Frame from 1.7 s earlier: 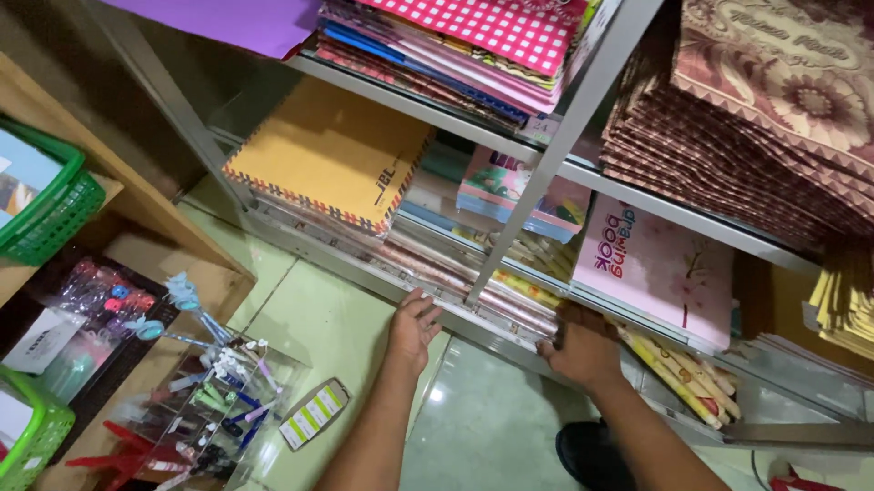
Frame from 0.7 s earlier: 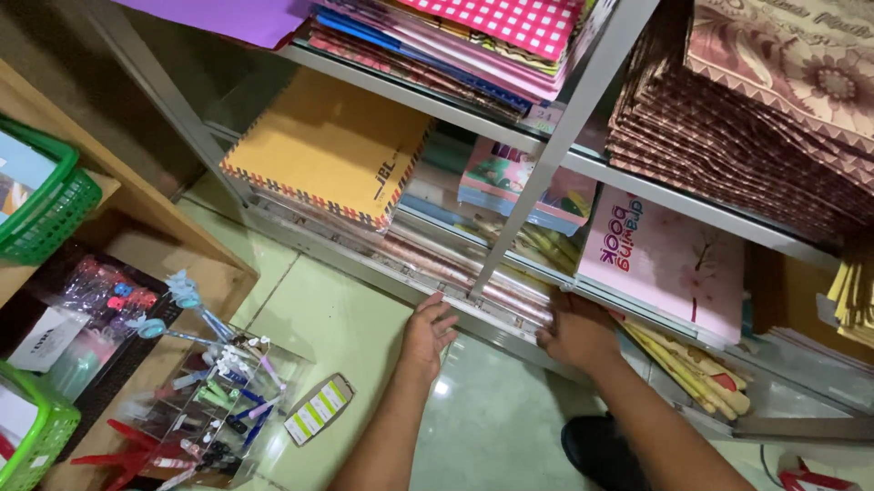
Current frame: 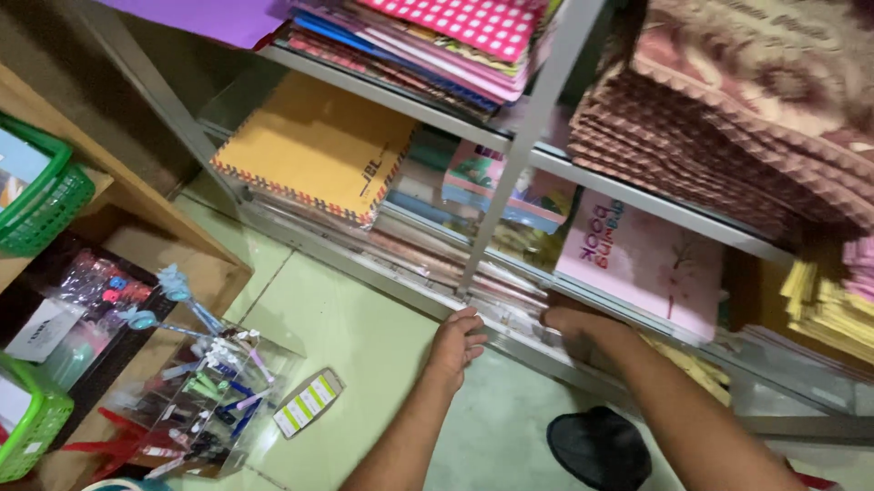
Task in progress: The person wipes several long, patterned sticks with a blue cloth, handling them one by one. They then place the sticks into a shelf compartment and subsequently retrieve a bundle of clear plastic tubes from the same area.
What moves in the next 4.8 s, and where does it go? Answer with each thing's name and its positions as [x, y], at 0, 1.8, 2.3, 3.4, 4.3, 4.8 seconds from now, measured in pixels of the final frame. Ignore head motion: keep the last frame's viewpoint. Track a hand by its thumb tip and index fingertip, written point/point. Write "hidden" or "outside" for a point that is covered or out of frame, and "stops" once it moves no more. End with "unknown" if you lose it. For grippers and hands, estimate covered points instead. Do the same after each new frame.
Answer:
bunch of pink and clear wrapping rolls: [457, 276] [697, 468] outside [387, 354] [401, 381] [401, 381]
bunch of yellow patterned paper rolls: [662, 355] [662, 355] [662, 355] [662, 355] [569, 325] [573, 325]
left hand: [475, 321]/[474, 310] [565, 382]/[582, 372] [575, 391]/[583, 386] [311, 315]/[323, 319] [402, 459]/[405, 468] [404, 424]/[398, 438]
right hand: [550, 331]/[551, 297] outside outside [531, 430]/[529, 416] [512, 330]/[523, 309] [526, 318]/[531, 295]

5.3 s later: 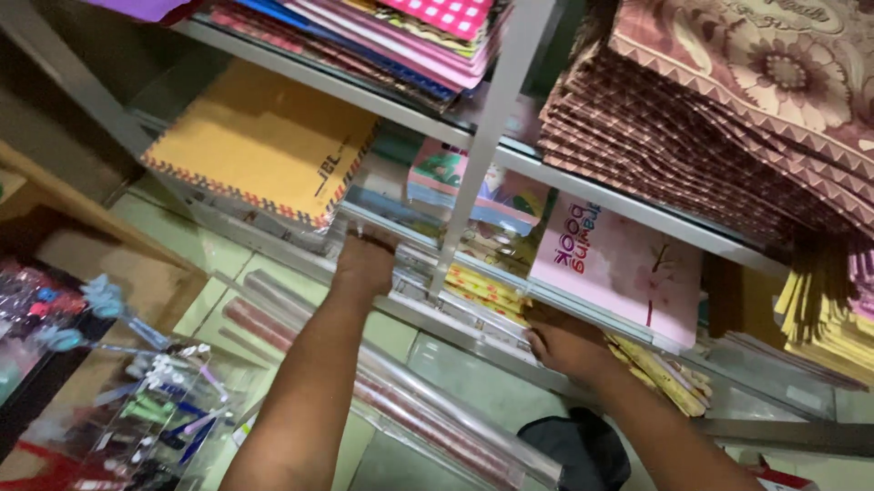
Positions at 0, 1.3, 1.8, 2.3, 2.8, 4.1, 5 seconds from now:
bundle of clear plastic tubes: [400, 262] [352, 258] [297, 275] [243, 252] [93, 264] [40, 363] [135, 435]
bunch of yellow patterned paper rolls: [594, 334] [573, 333] [574, 337] [579, 344] [576, 347] [545, 324] [548, 323]
left hand: [384, 268]/[393, 242] [371, 278]/[380, 264] [363, 288]/[371, 264] [348, 280]/[343, 264] [159, 281]/[146, 267] outside [101, 408]/[154, 374]
right hand: [524, 340]/[522, 309] [537, 333]/[535, 309] [536, 332]/[541, 311] [542, 340]/[541, 315] [537, 350]/[530, 320] [638, 401]/[674, 364] [644, 385]/[668, 365]

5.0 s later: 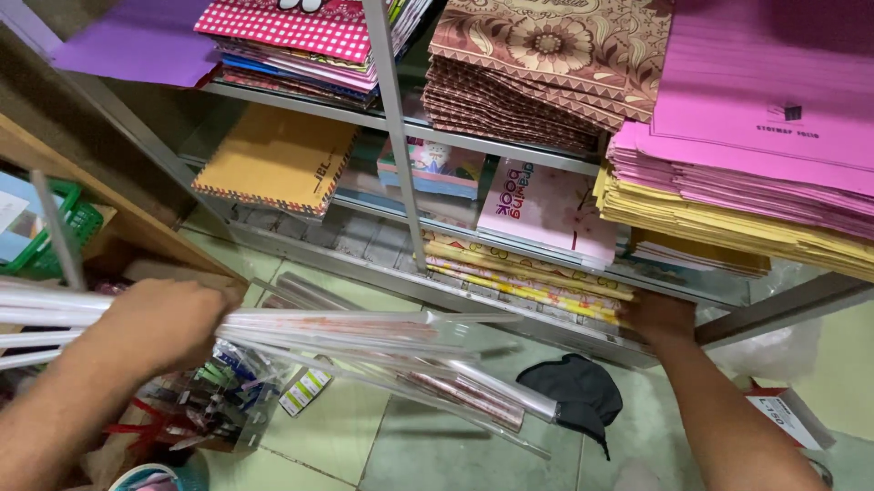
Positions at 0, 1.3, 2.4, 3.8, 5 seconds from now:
bundle of clear plastic tubes: [218, 326] [379, 352] [403, 370] [432, 366] [436, 426]
single clear plastic tube: hidden hidden [285, 307] [168, 272] [349, 333]
left hand: [198, 326]/[224, 311] [371, 348]/[379, 312] [304, 318]/[308, 303] [169, 261]/[174, 258] [348, 315]/[353, 325]
right hand: [612, 313]/[634, 295] [473, 380]/[467, 361] [439, 375]/[442, 382] [443, 402]/[450, 392] [555, 321]/[564, 317]

